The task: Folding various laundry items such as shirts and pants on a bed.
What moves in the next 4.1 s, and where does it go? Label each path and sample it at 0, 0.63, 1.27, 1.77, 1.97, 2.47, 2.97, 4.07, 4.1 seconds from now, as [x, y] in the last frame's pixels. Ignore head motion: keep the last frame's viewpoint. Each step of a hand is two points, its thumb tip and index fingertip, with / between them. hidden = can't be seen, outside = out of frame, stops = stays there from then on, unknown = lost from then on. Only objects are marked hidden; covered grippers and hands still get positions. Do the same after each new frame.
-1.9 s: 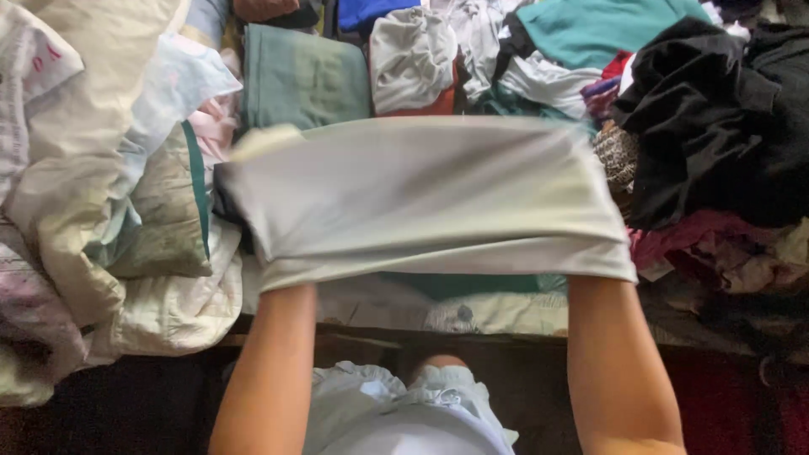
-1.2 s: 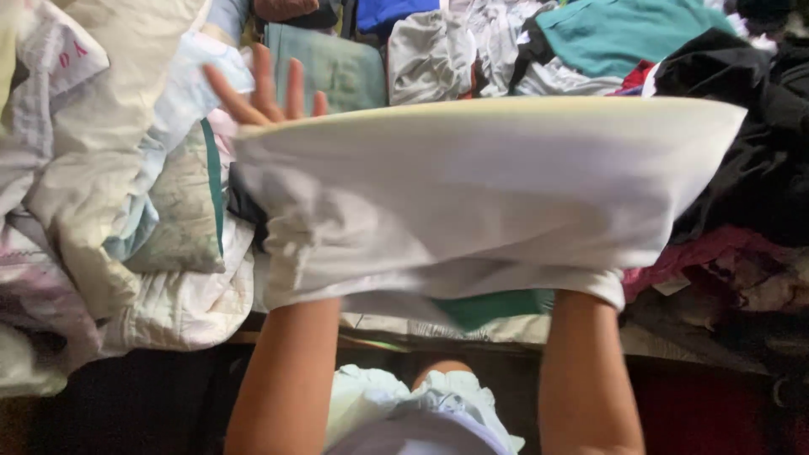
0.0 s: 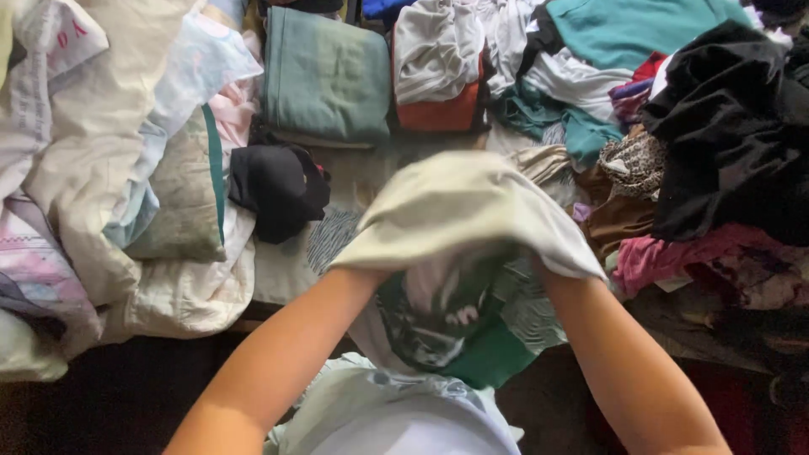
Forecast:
green and white basketball jersey: [458, 259] [445, 182] [451, 183] [508, 192] [434, 238] [430, 251] [460, 228] [408, 217] [404, 210]
left hand: [420, 198]/[428, 197] [469, 120]/[464, 74] [397, 109]/[412, 45] [401, 98]/[407, 100] [350, 197]/[342, 181] [402, 266]/[401, 275] [416, 229]/[411, 235] [318, 170]/[351, 165] [310, 163]/[348, 150]
right hand: [493, 209]/[480, 213] [505, 161]/[478, 164] [604, 135]/[580, 139] [585, 181]/[579, 131] [388, 270]/[376, 216] [524, 278]/[520, 279] [585, 205]/[586, 210] [499, 223]/[498, 226] [514, 214]/[512, 215]

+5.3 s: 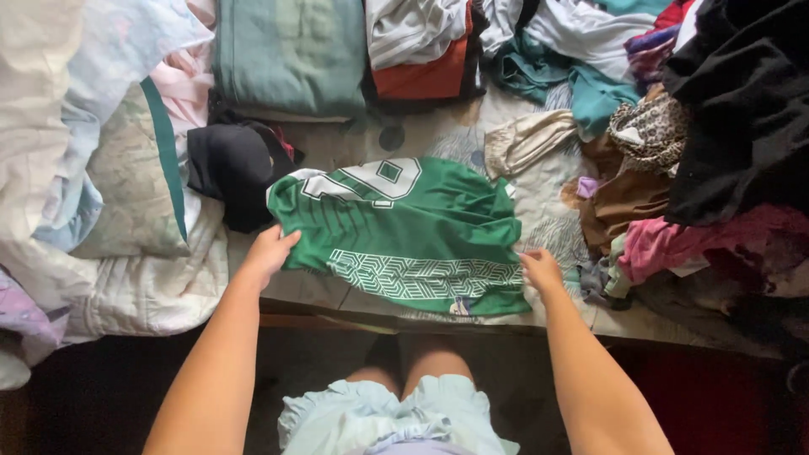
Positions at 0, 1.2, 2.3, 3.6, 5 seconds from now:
green and white basketball jersey: [404, 234] [454, 188] [505, 140] [441, 217] [443, 207]
left hand: [299, 233]/[300, 234] [299, 176]/[304, 137] [291, 145]/[293, 99] [371, 165]/[370, 132] [380, 194]/[366, 175]
right hand: [517, 257]/[524, 254] [642, 171]/[648, 143] unknown

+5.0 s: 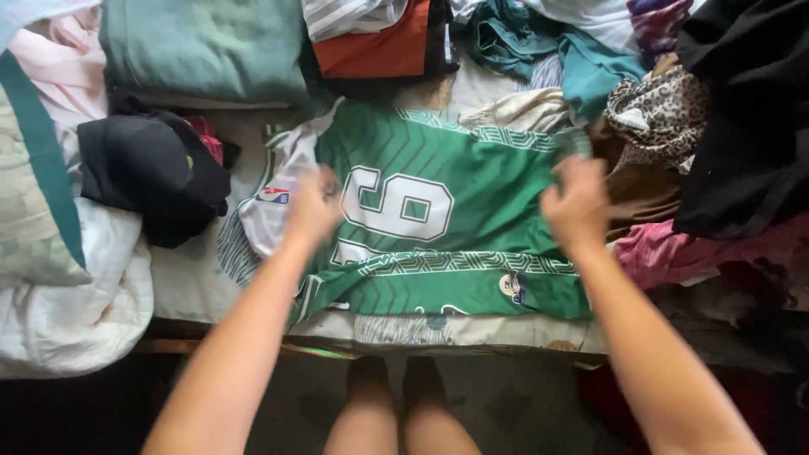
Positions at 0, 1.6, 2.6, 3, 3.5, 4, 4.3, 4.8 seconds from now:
green and white basketball jersey: [423, 215] [428, 206] [422, 214] [421, 236] [423, 247] [414, 256] [416, 248] [424, 248]
left hand: [347, 200]/[329, 177] [146, 286]/[169, 262] [328, 218]/[313, 217] [297, 262]/[291, 253] [323, 272]/[307, 260] [322, 277]/[311, 255] [336, 266]/[332, 259] [353, 185]/[340, 147]
right hand: [549, 194]/[558, 176] [808, 327]/[806, 316] [551, 234]/[547, 236] [580, 255]/[576, 253] [571, 270]/[575, 274] [557, 293]/[578, 269] [540, 263]/[538, 253] [554, 184]/[544, 170]

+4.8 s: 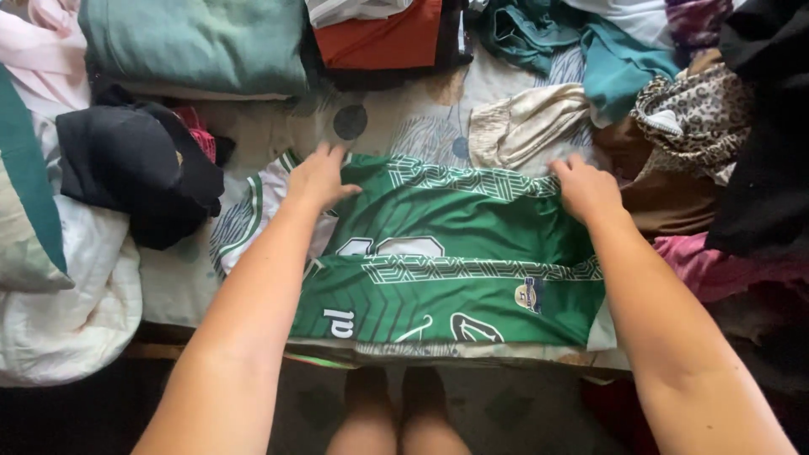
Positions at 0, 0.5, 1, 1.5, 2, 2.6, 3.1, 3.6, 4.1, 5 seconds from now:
green and white basketball jersey: [430, 253] [422, 266] [426, 280] [413, 269] [404, 273] [403, 276] [399, 271] [377, 286] [383, 282] [397, 270]
left hand: [355, 188]/[340, 146] [314, 228]/[315, 207] [322, 207]/[282, 181] [222, 256]/[197, 258] [204, 290]/[200, 295] [233, 286]/[233, 284] [205, 290]/[207, 298] [264, 320]/[263, 300] [199, 362]/[198, 346] [258, 237]/[246, 246]
right hand: [569, 185]/[558, 169] [615, 227]/[610, 217] [583, 278]/[584, 262] [563, 269]/[595, 252] [563, 266]/[597, 247] [562, 266]/[595, 246] [496, 229]/[515, 201] [280, 329]/[267, 305] [318, 314]/[315, 303] [460, 264]/[468, 249]

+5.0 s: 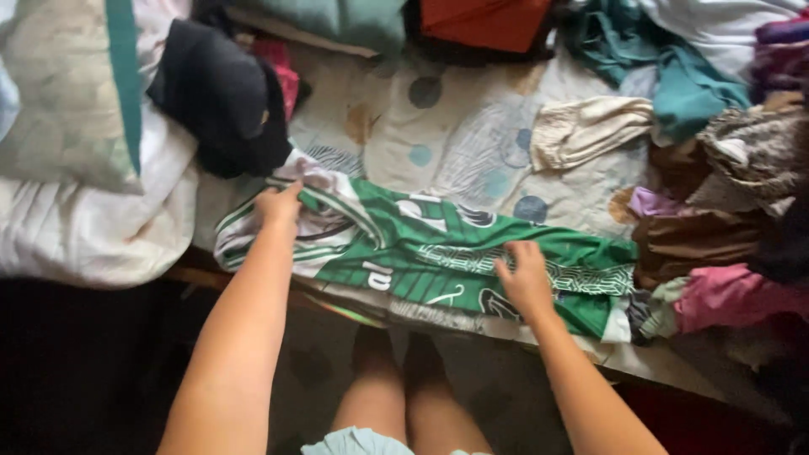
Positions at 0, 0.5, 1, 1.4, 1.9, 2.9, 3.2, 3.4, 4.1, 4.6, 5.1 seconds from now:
green and white basketball jersey: [427, 253] [430, 255] [442, 256] [457, 254] [456, 263] [469, 263] [523, 274] [434, 246] [415, 234] [453, 195] [443, 189]
left hand: [303, 187]/[289, 193] [387, 239]/[372, 226] [446, 257]/[439, 210] [485, 271]/[498, 223] [483, 294]/[508, 265] [497, 298]/[505, 253] [546, 279]/[542, 257] [468, 215]/[486, 219] [367, 222]/[335, 200] [379, 140]/[427, 140] [411, 220]/[404, 223]
right hand: [501, 260]/[512, 247] [604, 290]/[623, 298] [640, 268]/[652, 271] [609, 332]/[620, 317] [646, 275]/[653, 286] [648, 298]/[658, 286] [704, 298]/[706, 267] [511, 251]/[525, 205] [485, 234]/[497, 234] [418, 311]/[409, 296] [445, 241]/[456, 240]

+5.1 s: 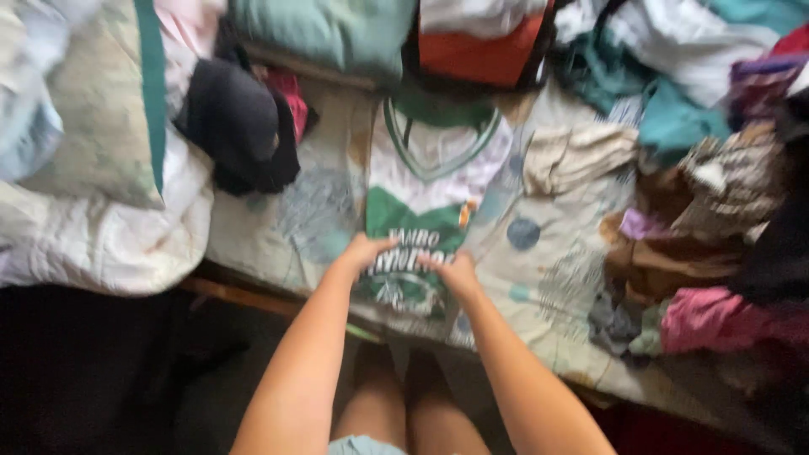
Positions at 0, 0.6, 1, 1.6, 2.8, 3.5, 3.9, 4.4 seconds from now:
green and white basketball jersey: [423, 209] [454, 94] outside outside outside stops
grey and white patterned garment: hidden outside outside outside [620, 209] [543, 235] [584, 276] [523, 295]
left hand: [395, 238]/[390, 241] [434, 11]/[441, 28] outside outside [590, 95]/[595, 102] [546, 164]/[535, 197] [675, 322]/[664, 332] [394, 183]/[398, 153]
right hand: [427, 257]/[438, 256] [519, 33]/[506, 30] outside outside [684, 111]/[708, 68] [620, 184]/[664, 132] [535, 198]/[509, 196] [503, 268]/[482, 265]

